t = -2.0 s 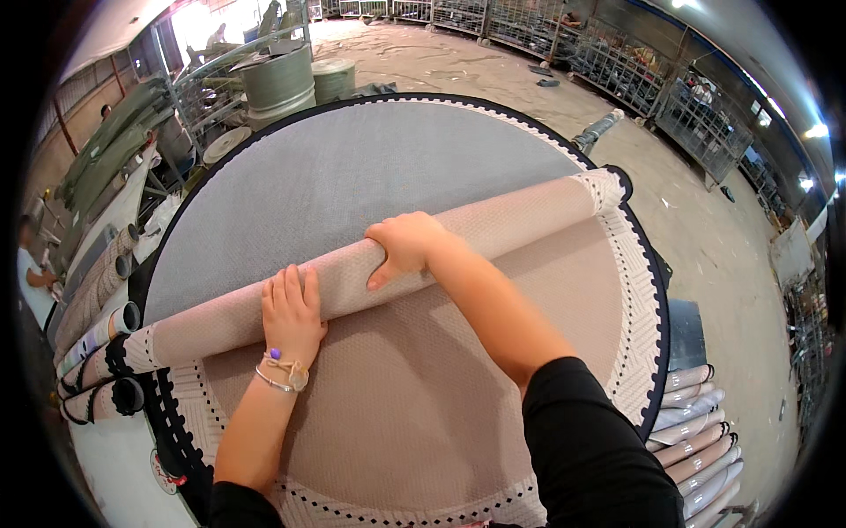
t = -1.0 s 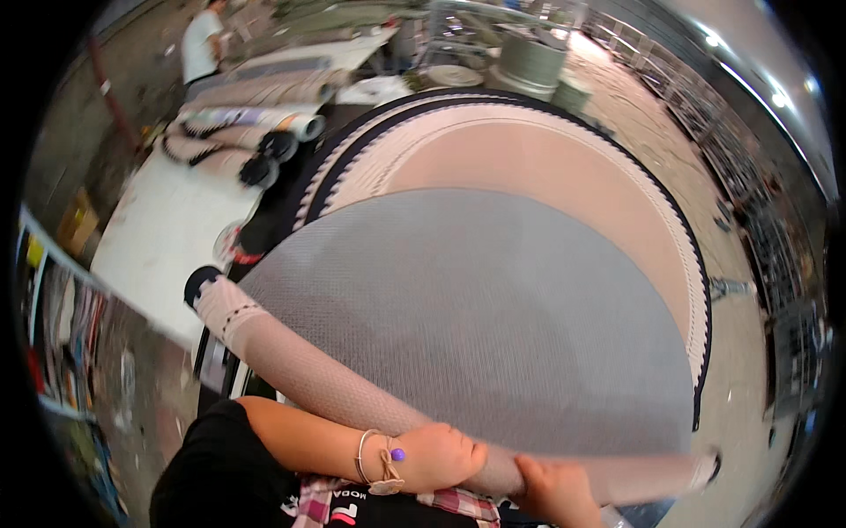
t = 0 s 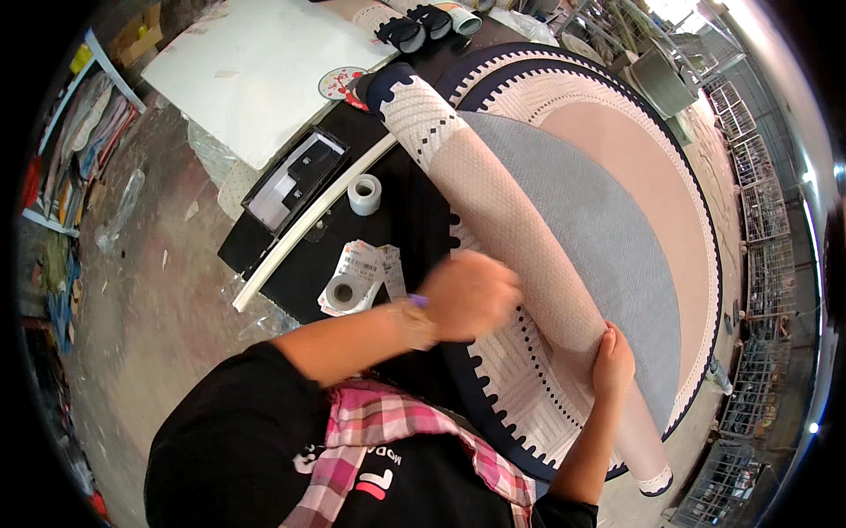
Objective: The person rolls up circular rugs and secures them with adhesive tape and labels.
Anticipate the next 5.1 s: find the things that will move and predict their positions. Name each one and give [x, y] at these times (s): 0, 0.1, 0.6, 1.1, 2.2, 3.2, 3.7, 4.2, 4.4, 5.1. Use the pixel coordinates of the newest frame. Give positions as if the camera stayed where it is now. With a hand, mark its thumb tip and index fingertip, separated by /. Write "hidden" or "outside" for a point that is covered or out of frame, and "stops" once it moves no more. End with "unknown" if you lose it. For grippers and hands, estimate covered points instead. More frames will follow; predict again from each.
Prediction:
round pink rug with navy edge and grey backing: [555, 271] [554, 269] [553, 277] [596, 316] [557, 293] [516, 289] [515, 289] [518, 290] [530, 289] [619, 277]
white printed label: [370, 264] [370, 264] [371, 260] [674, 342] [363, 241] [444, 91] [432, 108] [423, 119] hidden hidden
left hand: [496, 306]/[490, 295] [429, 255]/[423, 248] [362, 255]/[355, 245] [567, 295]/[566, 277] [335, 210]/[341, 206] [439, 94]/[442, 95] [403, 108]/[414, 101] [378, 108]/[381, 108] [466, 132]/[469, 127] [600, 259]/[601, 234]
right hand: [608, 330]/[605, 323] [612, 329]/[607, 323] [611, 333]/[608, 325] [614, 352]/[604, 333] [608, 332]/[605, 330] [596, 361]/[601, 355] [592, 367]/[601, 360] [595, 359]/[600, 352] [603, 337]/[600, 340] [621, 311]/[645, 301]

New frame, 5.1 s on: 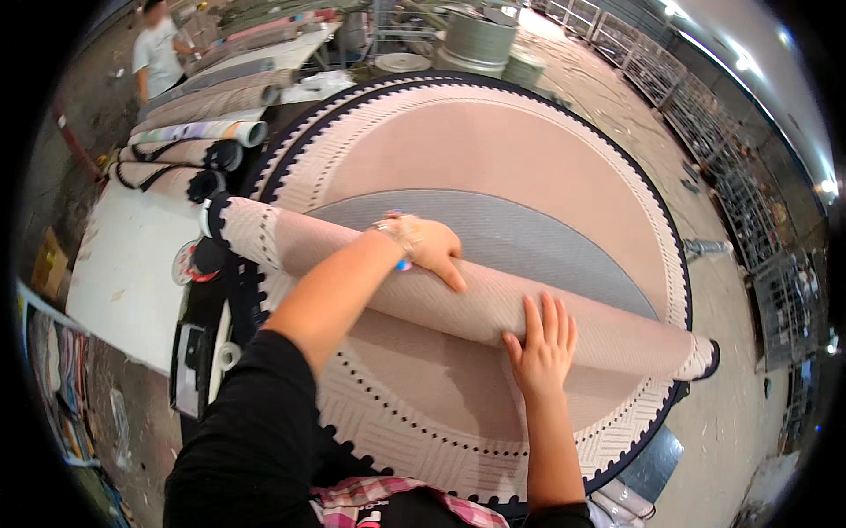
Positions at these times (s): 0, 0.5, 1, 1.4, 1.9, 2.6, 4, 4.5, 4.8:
round pink rug with navy edge and grey backing: [486, 297] [505, 236] [433, 425] [389, 399] [387, 418] [459, 462] [489, 336] [500, 250] [477, 297]
roll of clear tape: [264, 441] [264, 441] [264, 441] [264, 441] [304, 442] [456, 441] [472, 369] [459, 314] [453, 372]
left hand: [451, 295]/[451, 261] [475, 251]/[493, 207] [395, 442]/[407, 424] [334, 450]/[317, 423] [299, 462]/[289, 403] [427, 287]/[427, 288] [457, 314]/[456, 287] [496, 222]/[489, 212] [486, 296]/[483, 277]
right hand: [512, 330]/[534, 302] [526, 215]/[524, 227] [461, 406]/[479, 418] [445, 378]/[456, 381] [418, 406]/[414, 346] [458, 440]/[492, 383] [464, 352]/[505, 315] [486, 278]/[474, 286] [470, 340]/[460, 340]

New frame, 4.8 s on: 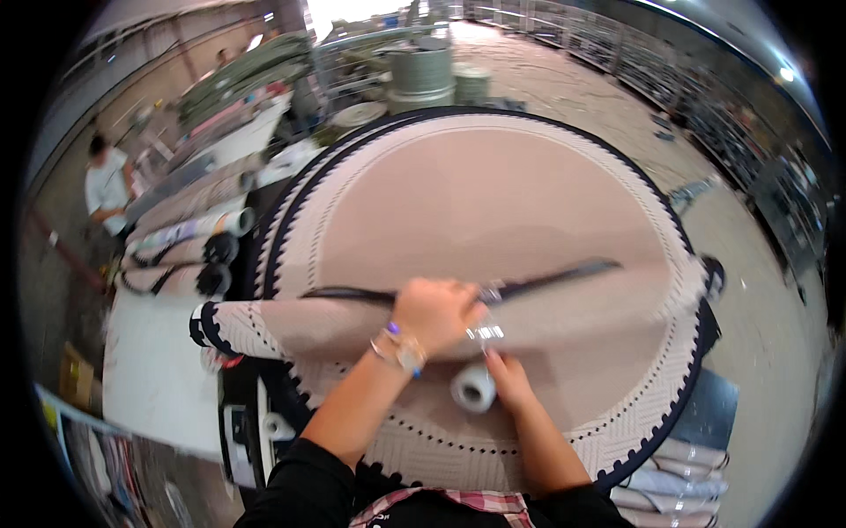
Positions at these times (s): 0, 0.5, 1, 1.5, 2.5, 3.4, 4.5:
round pink rug with navy edge and grey backing: [469, 317] [449, 403] [449, 268] [447, 315] [238, 295] [143, 347] [143, 347]
round pink rug with navy edge and grey backing: [482, 251] [482, 251] [482, 251] [482, 251] [482, 251] [482, 251] [517, 258]
roll of clear tape: [473, 389] [462, 491] [441, 340] [664, 342] [554, 410] [305, 481] [305, 489]
left hand: [477, 314]/[469, 297] [438, 444]/[457, 403] [475, 274]/[458, 244] [464, 384]/[459, 362] [167, 401]/[161, 374] [334, 491]/[313, 466] [337, 444]/[304, 422]
right hand: [480, 356]/[472, 359] [466, 479]/[468, 450] [441, 308]/[441, 310] [684, 326]/[671, 322] [589, 374]/[593, 349] [428, 440]/[425, 423] [755, 348]/[748, 336]

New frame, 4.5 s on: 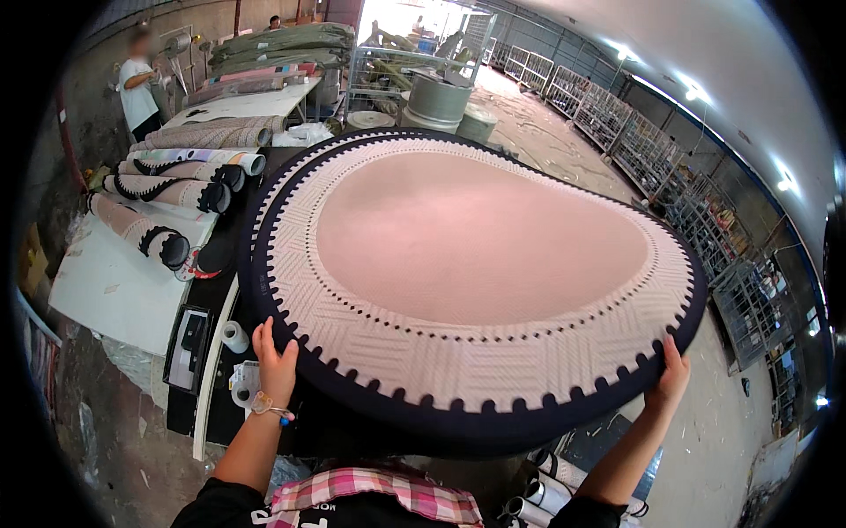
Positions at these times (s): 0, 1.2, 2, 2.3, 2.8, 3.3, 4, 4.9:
round pink rug with navy edge and grey backing: [476, 251] [379, 302] [429, 280] [465, 269] [419, 285] [423, 277] [423, 277] [442, 263]
small black tag: hidden hidden hidden hidden [194, 333] [201, 347] [370, 354] [438, 263]
left hand: [294, 348]/[272, 320] [228, 291]/[250, 284] [252, 291]/[257, 279] [271, 309]/[275, 300] [208, 346]/[207, 350] [204, 365]/[197, 367] [330, 402]/[330, 370] [387, 368]/[380, 357]
right hand: [664, 339]/[659, 333] [444, 494]/[442, 472] [631, 344]/[652, 323] [691, 358]/[699, 352] [444, 386]/[460, 364] [442, 387]/[458, 368] [383, 349]/[384, 354] [480, 396]/[488, 394]

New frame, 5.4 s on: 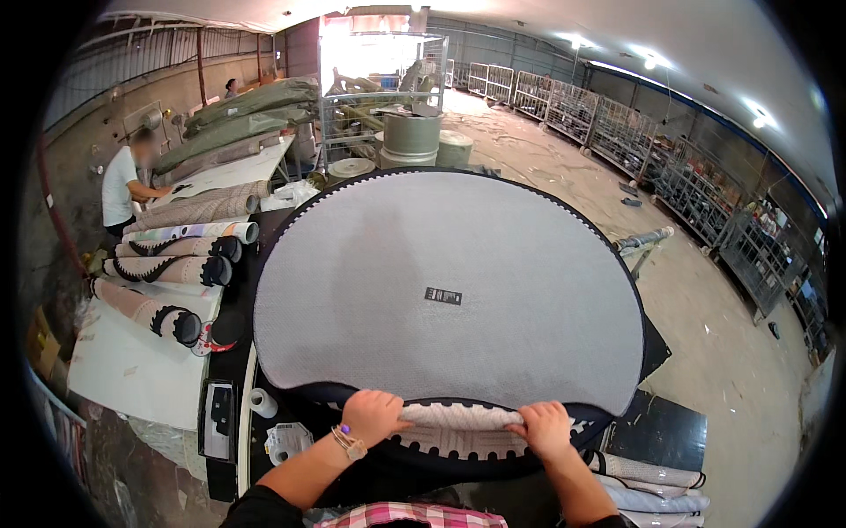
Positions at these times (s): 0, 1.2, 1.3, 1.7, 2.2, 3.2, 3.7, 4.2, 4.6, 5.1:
round pink rug with navy edge and grey backing: [447, 301] [465, 318] [463, 313] [451, 314] [451, 316] [480, 287] [477, 262] [466, 254] [458, 381] [453, 401]
left hand: [406, 428]/[394, 411] [418, 368]/[393, 361] [415, 370]/[395, 355] [413, 374]/[409, 343] [418, 338]/[413, 309] [423, 278]/[426, 249] [420, 252]/[430, 225] [421, 246]/[430, 230] [422, 390]/[427, 377] [431, 428]/[428, 400]
right hand: [508, 431]/[525, 417] [494, 385]/[512, 362] [488, 391]/[507, 363] [486, 374]/[501, 346] [480, 341]/[493, 309] [456, 287]/[470, 258] [456, 261]/[464, 229] [463, 249]/[459, 234] [482, 394]/[470, 374] [467, 421]/[482, 392]

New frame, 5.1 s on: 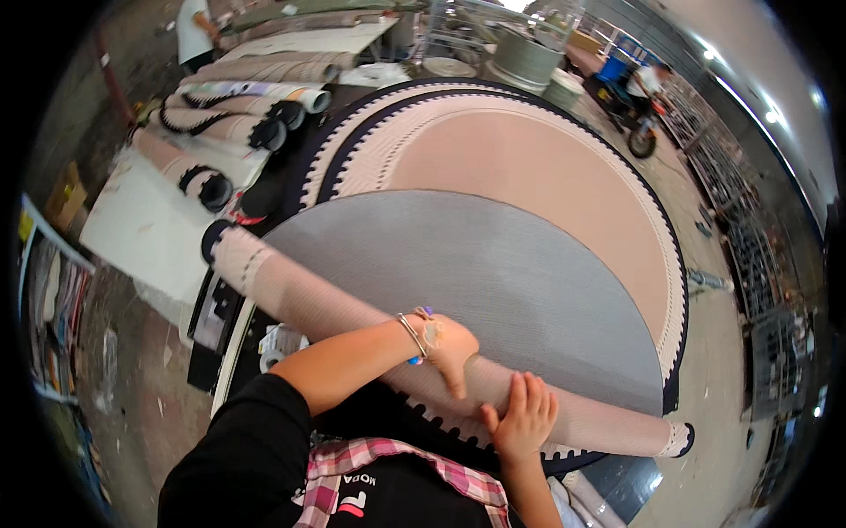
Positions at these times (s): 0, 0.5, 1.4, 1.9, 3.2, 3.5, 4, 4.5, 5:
round pink rug with navy edge and grey backing: [476, 356] [475, 302] [466, 276] [464, 273] [427, 315] [434, 308] [496, 268] [534, 245] [482, 344]
white printed label: [287, 339] [287, 339] [300, 344] [277, 336] [298, 230] hidden hidden hidden hidden
left hand: [449, 395]/[457, 359] [470, 356]/[473, 321] [281, 344]/[268, 331] [255, 333]/[252, 319] [280, 221]/[288, 222] [294, 208]/[297, 208] [505, 264]/[478, 251] [510, 259]/[529, 219] [459, 348]/[470, 330]
right hand: [488, 402]/[519, 377] [512, 326]/[524, 318] [533, 288]/[542, 296] [537, 290]/[543, 298] [529, 357]/[539, 344] [531, 331]/[535, 327] [544, 273]/[552, 274] [555, 231]/[552, 243] [511, 331]/[520, 349]

